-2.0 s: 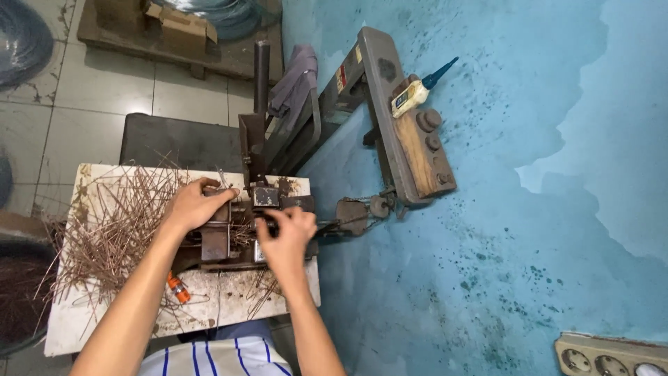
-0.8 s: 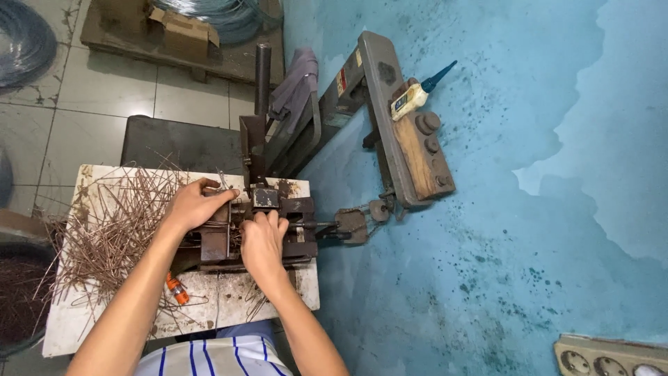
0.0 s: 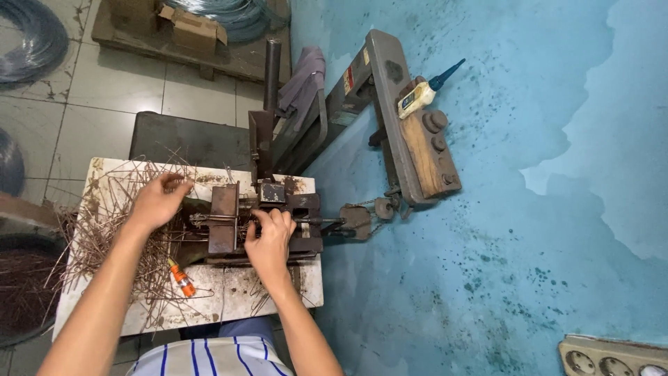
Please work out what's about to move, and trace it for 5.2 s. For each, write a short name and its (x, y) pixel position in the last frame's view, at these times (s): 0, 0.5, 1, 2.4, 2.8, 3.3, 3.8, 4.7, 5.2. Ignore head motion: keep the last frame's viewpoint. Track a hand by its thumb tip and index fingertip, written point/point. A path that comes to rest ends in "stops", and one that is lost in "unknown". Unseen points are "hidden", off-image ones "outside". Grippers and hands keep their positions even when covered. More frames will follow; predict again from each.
thin copper wire pieces: hidden (179, 240) (184, 243) (239, 218) stops
left hand: (193, 181)/(183, 178) (175, 257)/(176, 225) (171, 258)/(175, 234) (221, 247)/(227, 216) (231, 246)/(232, 215) (230, 247)/(235, 216) (224, 249)/(234, 219) (231, 245)/(231, 215) (242, 252)/(235, 218)
right hand: (253, 228)/(252, 218) (248, 221)/(252, 212) (246, 220)/(251, 213) (267, 218)/(263, 217) (254, 224)/(246, 207) (268, 227)/(249, 219) (268, 228)/(250, 224) (220, 263)/(240, 243) (258, 235)/(264, 219)

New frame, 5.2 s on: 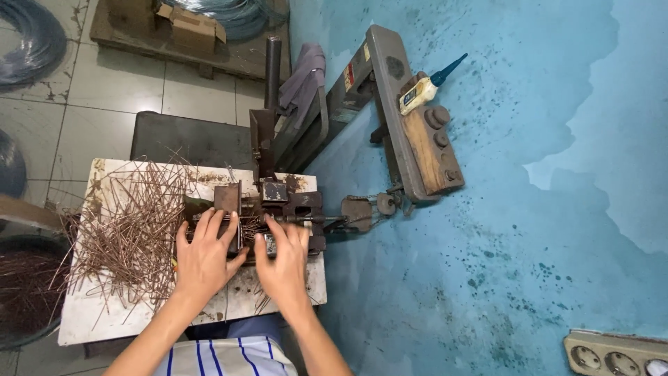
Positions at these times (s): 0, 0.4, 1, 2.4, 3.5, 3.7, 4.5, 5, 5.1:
left hand: (244, 252)/(235, 218) (240, 260)/(235, 219) (242, 258)/(244, 224) (240, 257)/(242, 221) (251, 247)/(237, 206) (252, 247)/(237, 206) (255, 244)/(237, 207) (257, 226)/(233, 200) (247, 173)/(225, 164)
right hand: (259, 234)/(265, 219) (249, 241)/(249, 219) (277, 238)/(302, 210) (333, 215)/(345, 224) (314, 214)/(332, 214) (314, 216)/(331, 225) (308, 212)/(329, 213) stops

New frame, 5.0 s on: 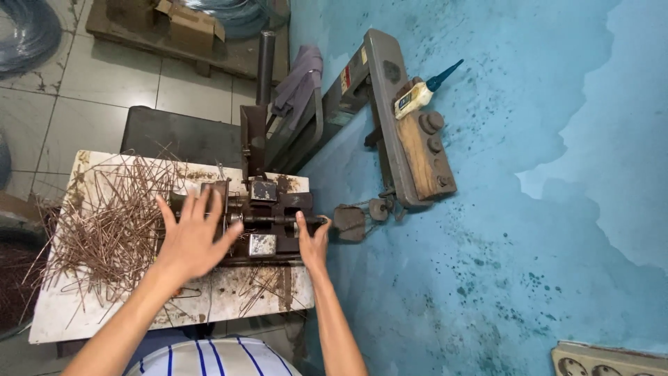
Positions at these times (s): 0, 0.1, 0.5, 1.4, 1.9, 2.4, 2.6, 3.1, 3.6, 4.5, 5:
hinged metal clamp lever with round handle: (259, 108) (259, 108) (258, 107) (268, 243) stops
left hand: (245, 223)/(221, 196) (236, 168)/(214, 158) (263, 106)/(264, 132) (246, 265)/(265, 216) (298, 333)/(296, 302) (288, 310)/(281, 308) (287, 311)/(281, 308) (282, 311)/(278, 308) (282, 311)/(279, 309) (280, 313)/(275, 310) (284, 308)/(275, 308)
right hand: (299, 213)/(316, 216) (302, 214)/(316, 218) (302, 216)/(320, 220) (340, 215)/(331, 221) (307, 261)/(313, 240) (371, 268)/(366, 251) (365, 197)/(365, 180) (312, 246)/(317, 246) (379, 216)/(376, 196) (363, 255)/(371, 274) (326, 184)/(330, 163)

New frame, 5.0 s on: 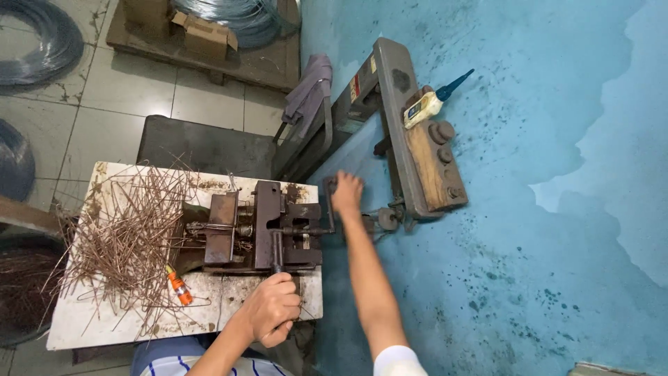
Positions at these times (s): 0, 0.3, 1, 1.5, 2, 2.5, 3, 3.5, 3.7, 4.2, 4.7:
hinged metal clamp lever with round handle: (276, 253) (273, 252) (276, 253) (272, 255) (273, 257) (275, 256) (283, 232) (272, 128) (268, 129) (266, 124) (266, 124)
left hand: (290, 323)/(282, 322) (288, 322)/(280, 322) (290, 324)/(284, 323) (289, 325)/(280, 326) (295, 320)/(283, 313) (249, 271)/(271, 227) (259, 247)/(275, 214) (254, 146)/(259, 156) (256, 148)/(255, 150) (253, 153)/(248, 152) (240, 203)/(225, 191)
right hand: (335, 193)/(339, 172) (316, 271)/(322, 254) (362, 175)/(366, 167) (313, 274)/(321, 264) (365, 258)/(373, 269) (359, 257)/(371, 271) (326, 302)/(338, 301) (327, 263)/(330, 243) (332, 249)/(335, 243) (331, 227)/(336, 230) (331, 224)/(324, 228)

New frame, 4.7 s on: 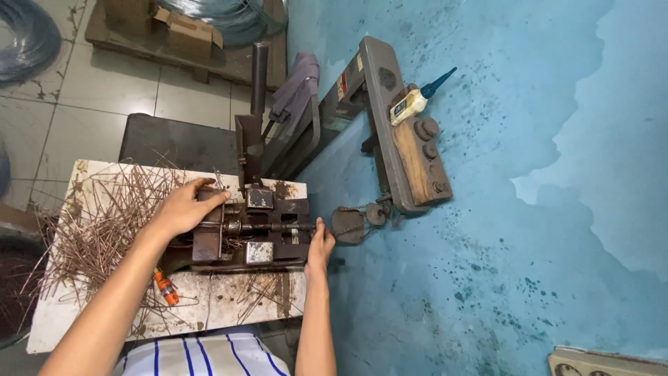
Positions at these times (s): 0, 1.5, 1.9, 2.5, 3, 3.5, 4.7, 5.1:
left hand: (228, 196)/(212, 184) (218, 198)/(200, 190) (219, 198)/(199, 192) (181, 179)/(194, 184) (174, 189)/(175, 195) (146, 208)/(145, 201) (119, 253)/(94, 248) (117, 253)/(86, 238)
right hand: (320, 218)/(313, 222) (333, 221)/(325, 229) (341, 224)/(328, 221) (232, 236)/(235, 228) (235, 245)/(235, 242) (242, 241)/(237, 223) (233, 238)/(235, 227) (232, 238)/(234, 230)

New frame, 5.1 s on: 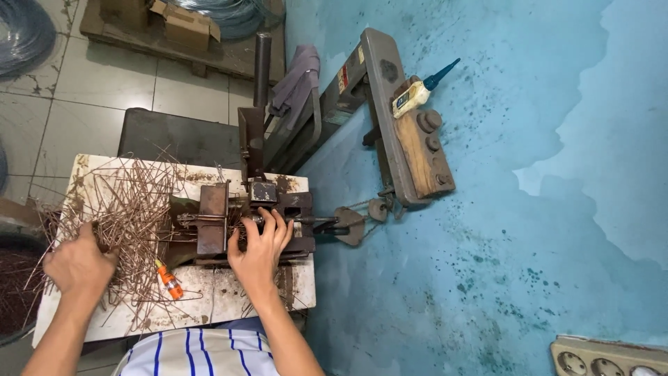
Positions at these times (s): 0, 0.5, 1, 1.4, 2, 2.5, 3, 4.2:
thin copper wire pieces: hidden (110, 252) (154, 216) (223, 220) (230, 218) (232, 218) (227, 219) (226, 220)
left hand: (122, 248)/(90, 233) (114, 254)/(103, 248) (129, 234)/(129, 217) (201, 227)/(203, 215) (203, 228)/(204, 209) (217, 249)/(223, 218) (213, 253)/(224, 216) (244, 245)/(224, 216)
right hand: (238, 231)/(240, 224) (238, 232)/(242, 224) (233, 221)/(250, 188) (249, 224)/(249, 213) (267, 218)/(260, 213) (250, 225)/(248, 206) (255, 220)/(244, 210) (232, 274)/(243, 254)

